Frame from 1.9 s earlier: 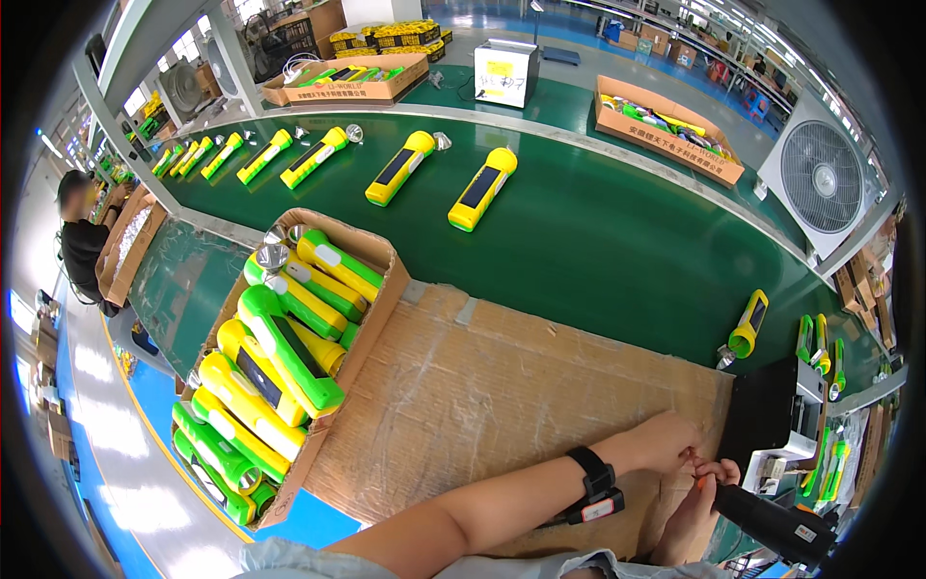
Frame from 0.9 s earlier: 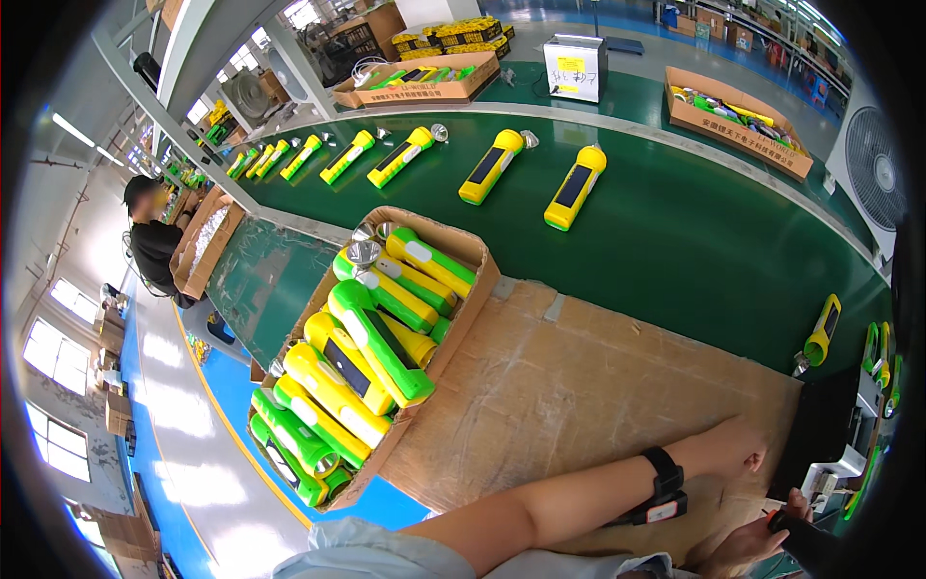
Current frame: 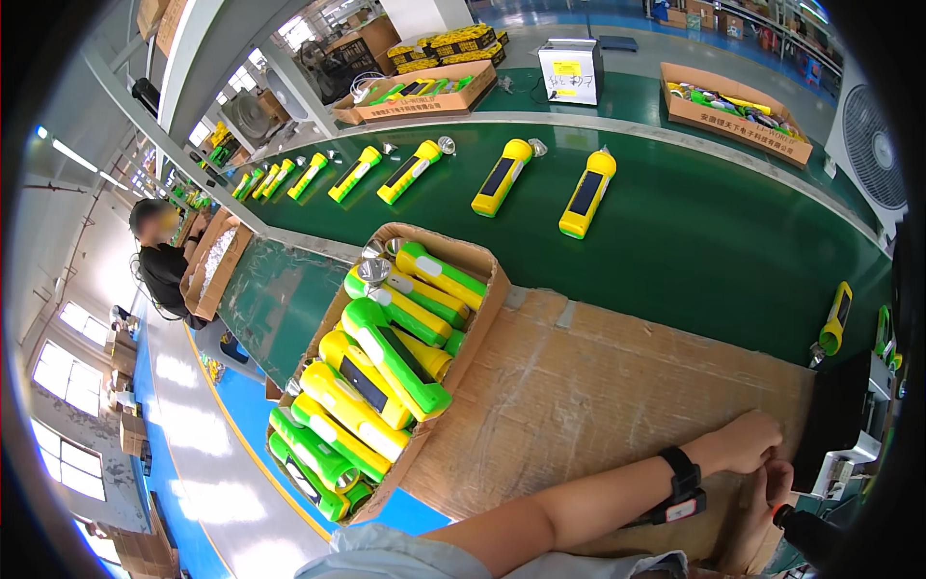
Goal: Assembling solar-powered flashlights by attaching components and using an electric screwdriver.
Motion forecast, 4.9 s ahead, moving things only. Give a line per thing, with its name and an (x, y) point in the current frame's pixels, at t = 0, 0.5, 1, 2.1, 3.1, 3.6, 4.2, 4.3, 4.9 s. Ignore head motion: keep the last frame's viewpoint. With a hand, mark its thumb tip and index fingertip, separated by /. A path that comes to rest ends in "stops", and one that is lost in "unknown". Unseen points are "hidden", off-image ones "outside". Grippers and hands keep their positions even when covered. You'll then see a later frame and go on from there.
left hand: (763, 457)/(763, 455) (764, 456)/(763, 456) (768, 456)/(768, 461) (762, 409)/(765, 410) (736, 343)/(711, 361) (745, 339)/(724, 361) (659, 294)/(641, 316) (661, 289)/(644, 311) (684, 295)/(670, 317)
right hand: (764, 480)/(772, 467) (760, 483)/(770, 475) (730, 541)/(735, 543) (500, 529)/(518, 531) (502, 528)/(521, 529) (505, 523)/(540, 526) (530, 529)/(565, 523) (531, 524)/(563, 519) (538, 525)/(567, 522)

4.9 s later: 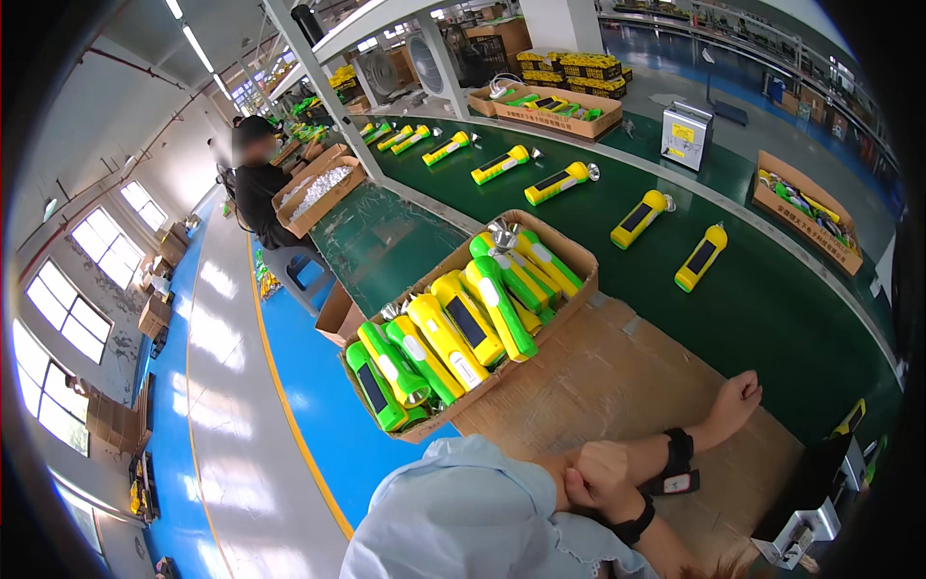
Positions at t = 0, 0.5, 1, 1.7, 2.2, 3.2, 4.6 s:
yellow and green solar flashlight: (702, 258) (702, 258) (656, 219) (649, 359) (604, 459) hidden (666, 540)
yellow and green solar flashlight: (638, 219) (638, 219) (631, 205) (614, 332) (581, 379) stops
left hand: (715, 339)/(699, 351) (691, 270)/(665, 243) (640, 244)/(619, 221) (625, 388)/(602, 358) (579, 494)/(576, 459) unknown
right hand: (562, 470)/(583, 475) (572, 430)/(585, 439) (579, 412)/(586, 428) (547, 468)/(567, 475) unknown

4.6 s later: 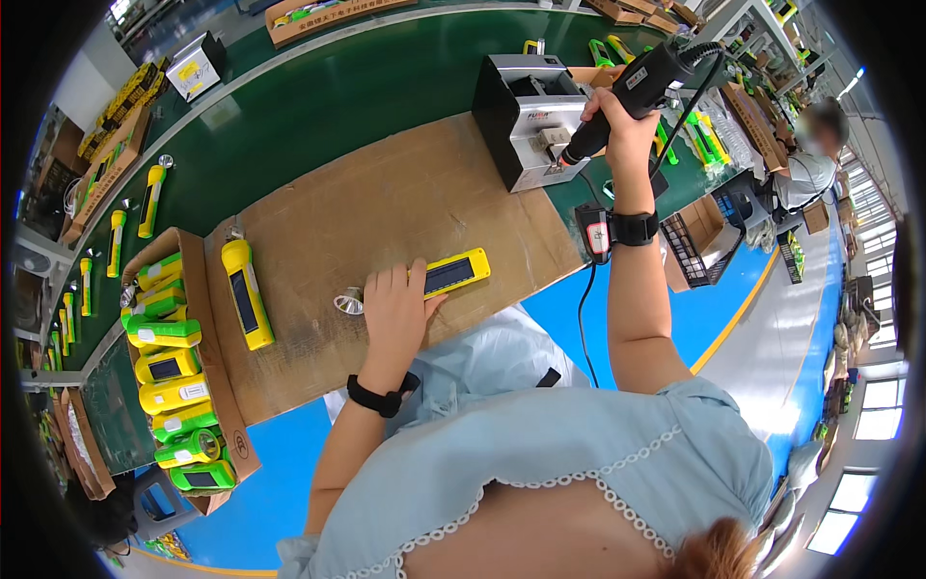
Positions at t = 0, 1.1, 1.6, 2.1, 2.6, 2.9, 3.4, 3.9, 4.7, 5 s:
black electric screwdriver: (625, 101) (555, 188) (542, 176) (646, 114) (612, 153) (597, 213) (565, 202) (558, 192) (610, 89) (612, 120)
left hand: (442, 296)/(421, 264) (445, 293)/(422, 262) (443, 290)/(420, 261) (465, 281)/(449, 250) (477, 277)/(461, 249) (473, 275)/(460, 248) (479, 280)/(460, 255) (478, 270)/(461, 246) (418, 304)/(399, 276) (424, 303)/(406, 274)
right hand: (597, 91)/(605, 74) (509, 203)/(522, 162) (497, 189)/(507, 151) (621, 95)/(643, 76) (584, 141)/(593, 115) (553, 210)/(561, 191) (521, 213)/(534, 180) (516, 201)/(529, 169) (587, 72)/(597, 56) (584, 107)/(598, 88)

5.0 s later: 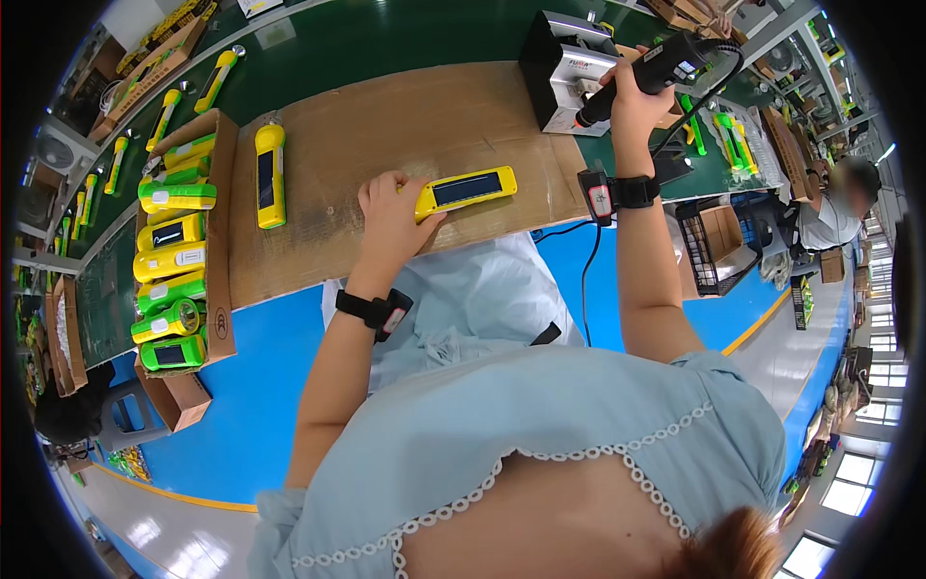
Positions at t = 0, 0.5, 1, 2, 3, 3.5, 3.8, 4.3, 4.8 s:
black electric screwdriver: (644, 78) (647, 57) (555, 98) (466, 99) (671, 74) (644, 69) (626, 91) (655, 67) (611, 100)
left hand: (440, 216)/(429, 183) (439, 218)/(427, 184) (442, 217)/(429, 183) (442, 209)/(424, 178) (485, 264)/(482, 209) (456, 560)/(585, 443) (437, 567)/(562, 453) (408, 266)/(399, 215) (440, 217)/(423, 181)
right hand: (619, 60)/(634, 48) (627, 37)/(640, 24) (516, 93)/(525, 62) (428, 103)/(436, 82) (654, 52)/(673, 45) (624, 52)/(628, 40) (599, 76)/(610, 53) (644, 48)/(665, 41) (601, 86)/(609, 61)

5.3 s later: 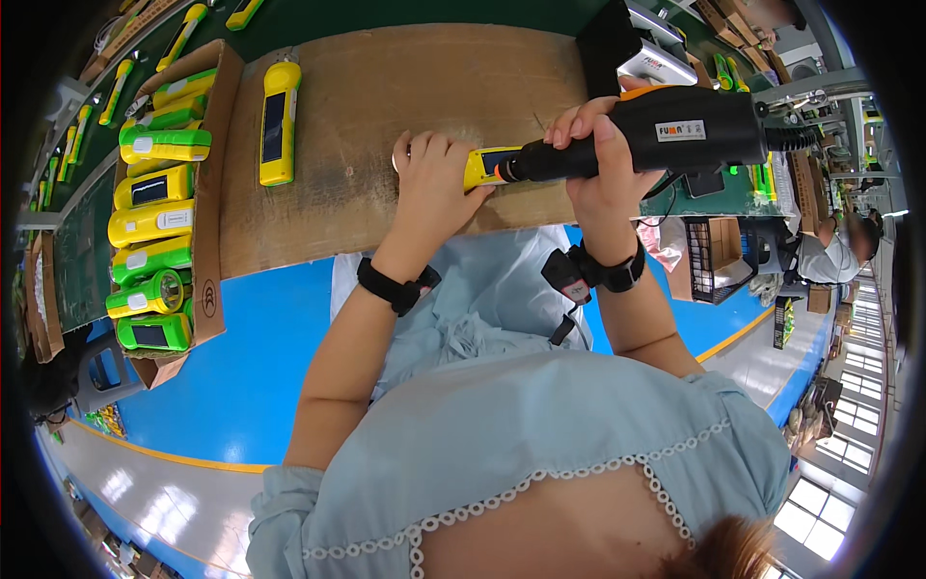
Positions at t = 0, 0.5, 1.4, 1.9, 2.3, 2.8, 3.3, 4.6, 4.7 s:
yellow and green solar flashlight: (488, 165) (482, 167) (488, 179) (538, 152) (513, 92) outside stops
yellow and green solar flashlight: (278, 123) (278, 123) (278, 123) (278, 123) (278, 123) (278, 123) (278, 112) (487, 168) (487, 168)
black electric screwdriver: (639, 139) (609, 123) (538, 141) (538, 141) (538, 141) (745, 142) (759, 127) (680, 129) (678, 129)
left hand: (485, 188)/(474, 152) (484, 187)/(474, 153) (454, 208)/(452, 163) (503, 192)/(502, 143) (487, 143)/(467, 109) (528, 26)/outside (306, 153)/(282, 126) (484, 192)/(480, 150) (483, 192)/(480, 150)
right hand: (591, 118)/(619, 77) (540, 124)/(564, 83) (632, 166)/(641, 148) (636, 165)/(643, 173) (675, 75)/(680, 86) (742, 152)/(727, 114) (738, 115)/(759, 105) (641, 112)/(673, 79) (638, 112)/(670, 80)

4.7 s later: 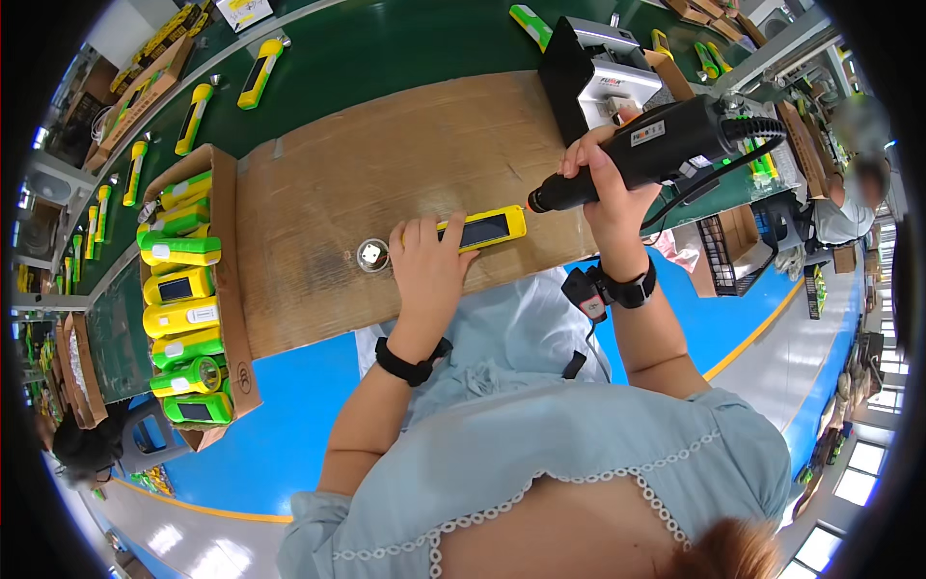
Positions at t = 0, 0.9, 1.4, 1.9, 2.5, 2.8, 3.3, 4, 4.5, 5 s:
black electric screwdriver: (637, 153) (582, 127) (689, 144) (709, 100) (651, 172) (637, 177) (610, 158) (732, 118) (648, 133) (559, 151)
right hand: (588, 151)/(617, 104) (529, 143)/(547, 102) (659, 119)/(692, 98) (682, 73)/(718, 77) (615, 159)/(639, 125) (595, 174)/(598, 173) (565, 167)/(564, 165) (705, 79)/(734, 77) (663, 56)/(676, 59) (538, 129)/(528, 136)

